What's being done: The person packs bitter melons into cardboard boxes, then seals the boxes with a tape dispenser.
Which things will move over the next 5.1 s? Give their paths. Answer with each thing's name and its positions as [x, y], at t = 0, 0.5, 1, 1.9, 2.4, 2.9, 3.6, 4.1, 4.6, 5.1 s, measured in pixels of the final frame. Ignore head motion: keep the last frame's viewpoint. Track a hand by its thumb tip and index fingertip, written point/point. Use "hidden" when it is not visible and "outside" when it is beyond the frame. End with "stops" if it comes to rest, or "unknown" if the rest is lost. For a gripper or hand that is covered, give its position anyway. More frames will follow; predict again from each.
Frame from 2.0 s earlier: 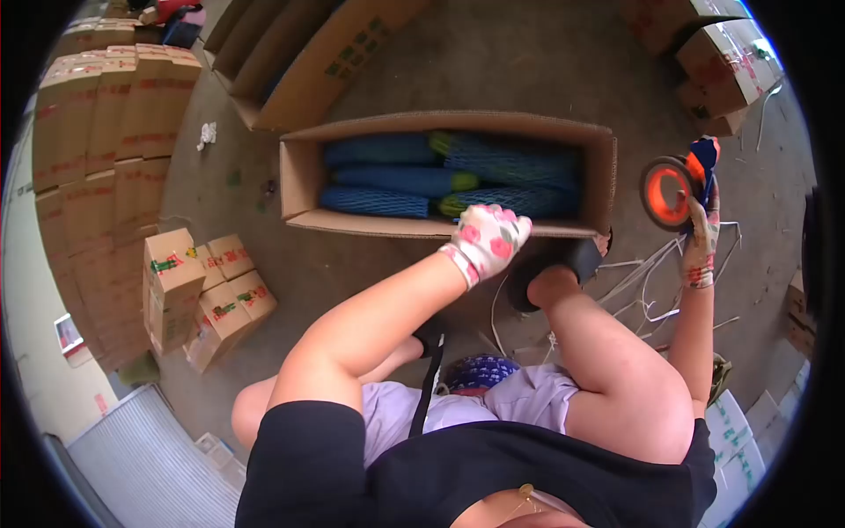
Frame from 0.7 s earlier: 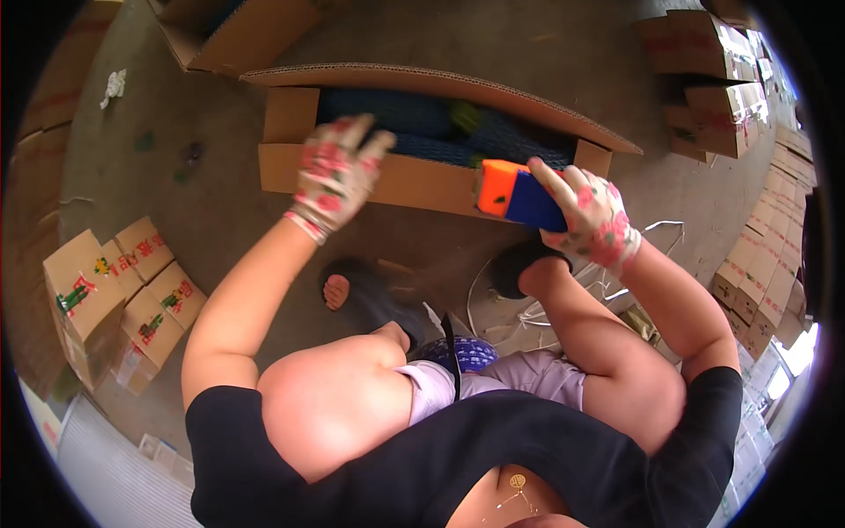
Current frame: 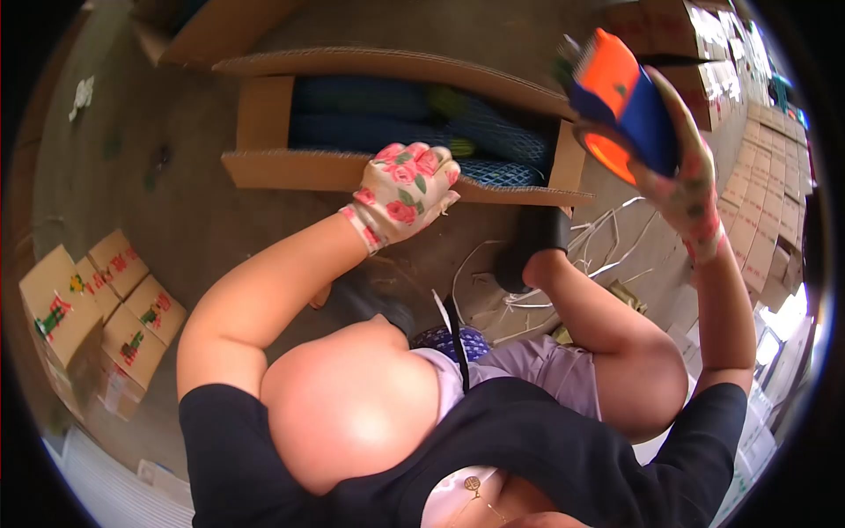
long cardboard box: [407, 132] [426, 136] [426, 136] [426, 136] [426, 136] [426, 136] [426, 136] [426, 136] [426, 136] [407, 143]
orange and blue tape dispenser: [618, 108] [665, 195] [657, 211] [653, 211] [656, 209] [655, 214] [654, 219] [674, 221] [642, 195] [551, 151]
bitter melon in blue foam net: [495, 173] [495, 173] [495, 173] [501, 168] [486, 124] [537, 182] [442, 152] [503, 172] [514, 175] [497, 172]
left hand: [448, 202]/[451, 174] [472, 149]/[492, 119] [485, 148]/[502, 114] [475, 181]/[505, 150] [491, 202]/[418, 139] [537, 234]/[521, 229] [416, 182]/[421, 131] [475, 193]/[514, 169] [488, 184]/[521, 169] [326, 214]/[306, 174]
right hand: [641, 148]/[647, 71] [668, 221]/[695, 184] [664, 235]/[683, 204] [659, 231]/[678, 201] [661, 229]/[680, 204] [661, 229]/[679, 207] [658, 235]/[675, 217] [610, 215]/[628, 168] [642, 223]/[664, 185] [577, 180]/[564, 121]

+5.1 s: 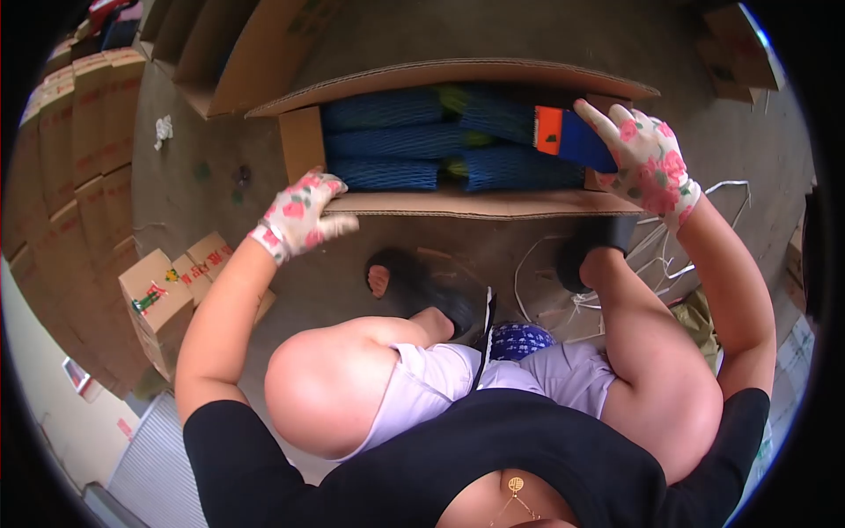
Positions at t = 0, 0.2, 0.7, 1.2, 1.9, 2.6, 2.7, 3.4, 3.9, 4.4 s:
long cardboard box: [452, 143] [441, 131] [418, 145] [414, 137] [412, 135] [386, 141] [376, 150] [353, 184] stops
orange and blue tape dispenser: [574, 137] [568, 116] [522, 80] [441, 122] [363, 68] [303, 162] [308, 163] [349, 189] [351, 177] [353, 174]
left hand: [352, 222]/[340, 188] [360, 155]/[341, 148] [395, 177]/[403, 157] [413, 196]/[417, 139] [418, 188]/[410, 130] [321, 156]/[313, 123] [302, 149]/[298, 122] [311, 177]/[324, 172] [276, 162]/[288, 171] [336, 151]/[328, 143]
right hand: [615, 169]/[580, 100] [633, 149]/[575, 69] [531, 87]/[515, 31] [485, 142]/[439, 88] [398, 86]/[356, 46] [338, 169]/[285, 153] [345, 170]/[288, 157] [391, 198]/[322, 184] [389, 199]/[340, 170] [393, 196]/[342, 166]

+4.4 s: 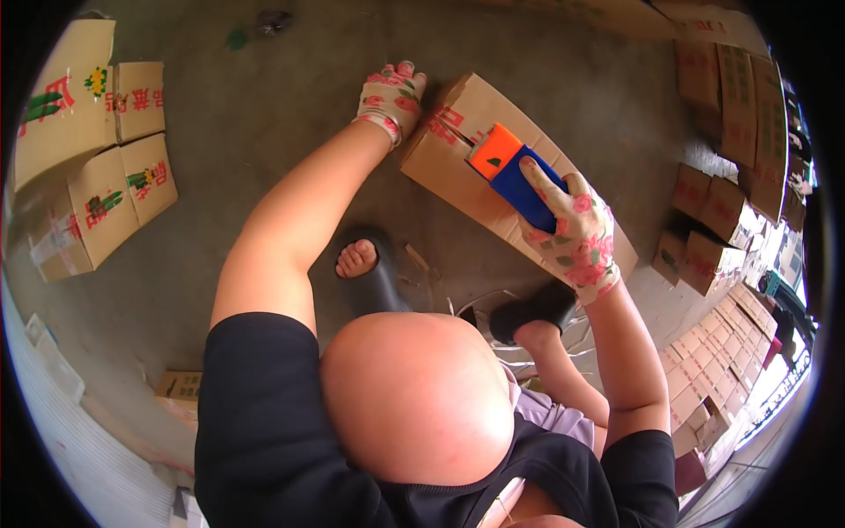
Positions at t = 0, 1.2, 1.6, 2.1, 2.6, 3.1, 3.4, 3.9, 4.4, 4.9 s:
long cardboard box: [518, 182] [604, 239] [600, 241] [623, 262] [617, 256] [634, 269] [633, 276] [602, 255] [567, 247] [572, 286]
orange and blue tape dispenser: [518, 174] [553, 192] [594, 247] [630, 302] [625, 293] [621, 298] [616, 273] [625, 314] [635, 300] [626, 363]
left hand: [420, 100]/[414, 84] [464, 98]/[483, 75] [497, 110]/[504, 93] [580, 191]/[569, 174] [607, 240]/[611, 220] [616, 254]/[623, 239] [615, 252]/[623, 238] [613, 234]/[612, 216] [494, 189]/[467, 140] [504, 285]/[539, 222]
right hand: [537, 224]/[525, 162] [551, 248]/[552, 202] [594, 281]/[603, 245] [632, 328]/[638, 303] [626, 319]/[632, 293] [617, 320]/[625, 297] [613, 291]/[613, 270] [617, 329]/[634, 309] [629, 306]/[646, 298] [615, 371]/[635, 366]

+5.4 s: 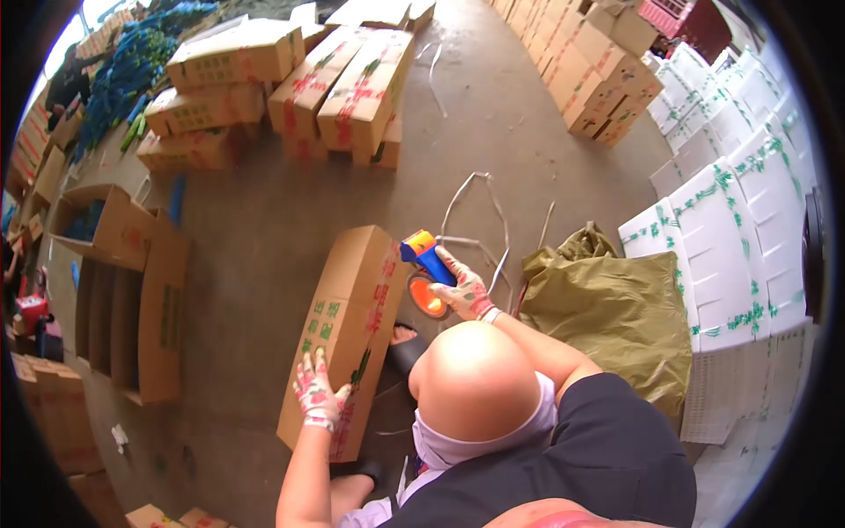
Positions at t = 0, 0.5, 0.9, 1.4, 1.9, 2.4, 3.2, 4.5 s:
long cardboard box: [341, 341] [346, 338] [350, 336] [342, 324] [342, 324] [346, 312] [305, 320] [328, 331]
orange and blue tape dispenser: [428, 269] [409, 278] [394, 284] [395, 282] [400, 279] [411, 277] [360, 265] [383, 315]
right hand: [432, 287]/[440, 249] [419, 303]/[422, 258] [397, 307]/[402, 262] [414, 300]/[393, 265] [427, 297]/[397, 264] [433, 293]/[408, 263] [374, 281]/[362, 256] [387, 298]/[385, 287]

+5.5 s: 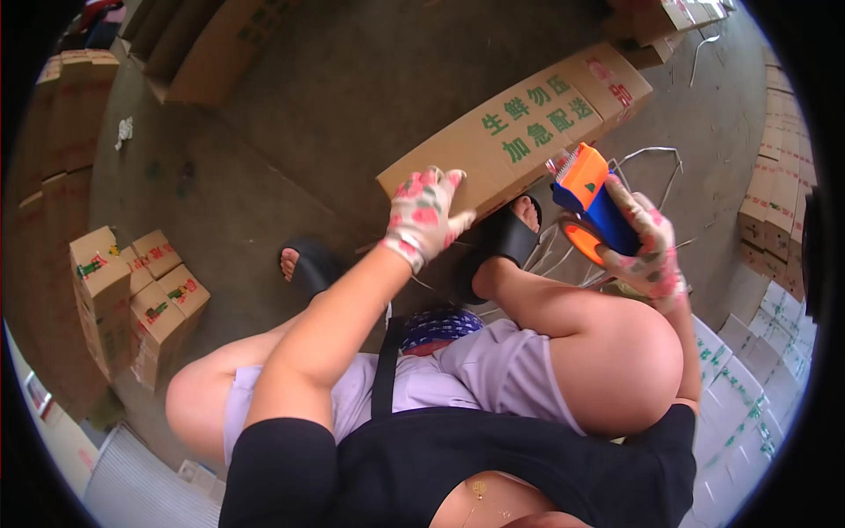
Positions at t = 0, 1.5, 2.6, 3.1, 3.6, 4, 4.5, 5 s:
long cardboard box: [522, 132] [489, 100] [411, 53] [468, 66] [500, 86] [474, 120] [302, 205] [154, 477]
orange and blue tape dispenser: [591, 205] [420, 120] [423, 125] [502, 180] [624, 60] [624, 75] [540, 73] [48, 324]
left hand: [468, 215]/[456, 173] [409, 166]/[383, 131] [355, 76]/[337, 58] [394, 170]/[400, 100] [338, 154]/[326, 144] [357, 182]/[372, 181] [210, 249]/[254, 246] [160, 496]/[158, 472]
right hand: [615, 247]/[611, 175] [417, 150]/[428, 114] [422, 147]/[427, 114] [521, 212]/[509, 177] [646, 54]/[634, 49] [646, 78]/[632, 70] [571, 64]/[553, 60] unknown

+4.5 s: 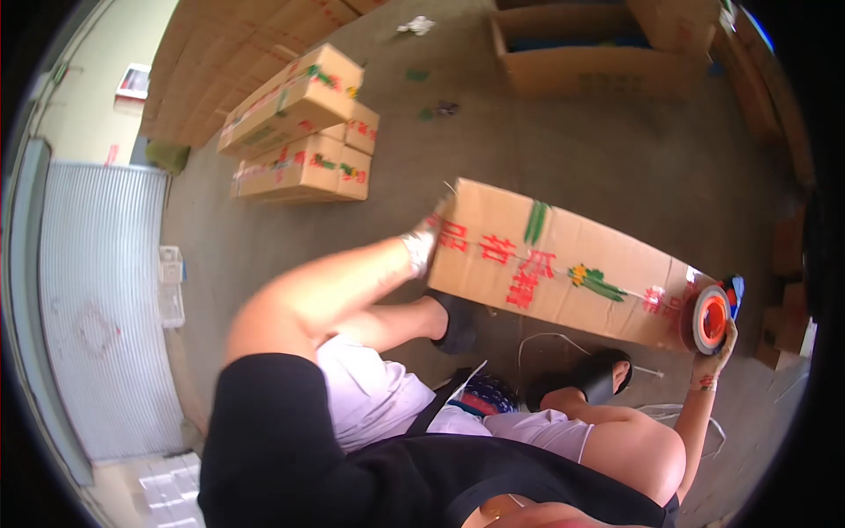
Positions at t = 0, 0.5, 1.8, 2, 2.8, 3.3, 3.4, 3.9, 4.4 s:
long cardboard box: [568, 264] [232, 262] [269, 166] [266, 167] [288, 158] [304, 168] [298, 168] [263, 167] [262, 175]
orange and blue tape dispenser: [713, 314] [532, 175] [310, 7] [297, 25] [305, 33] [341, 152] [332, 152] [455, 173] [626, 255]
left hand: [455, 198]/[480, 230] [161, 269]/[188, 258] [231, 213]/[249, 203] [225, 213]/[241, 200] [218, 210]/[232, 190] [238, 203]/[255, 186] [239, 205]/[256, 190] [309, 207]/[302, 203] [382, 68]/[375, 59]
right hand: [732, 327]/[726, 313] [635, 119]/[529, 98] [303, 6]/outside [287, 23]/[303, 7] [298, 24]/[306, 12] [333, 156]/[352, 112] [323, 158]/[345, 111] [469, 198]/[463, 135] [639, 286]/[649, 222]

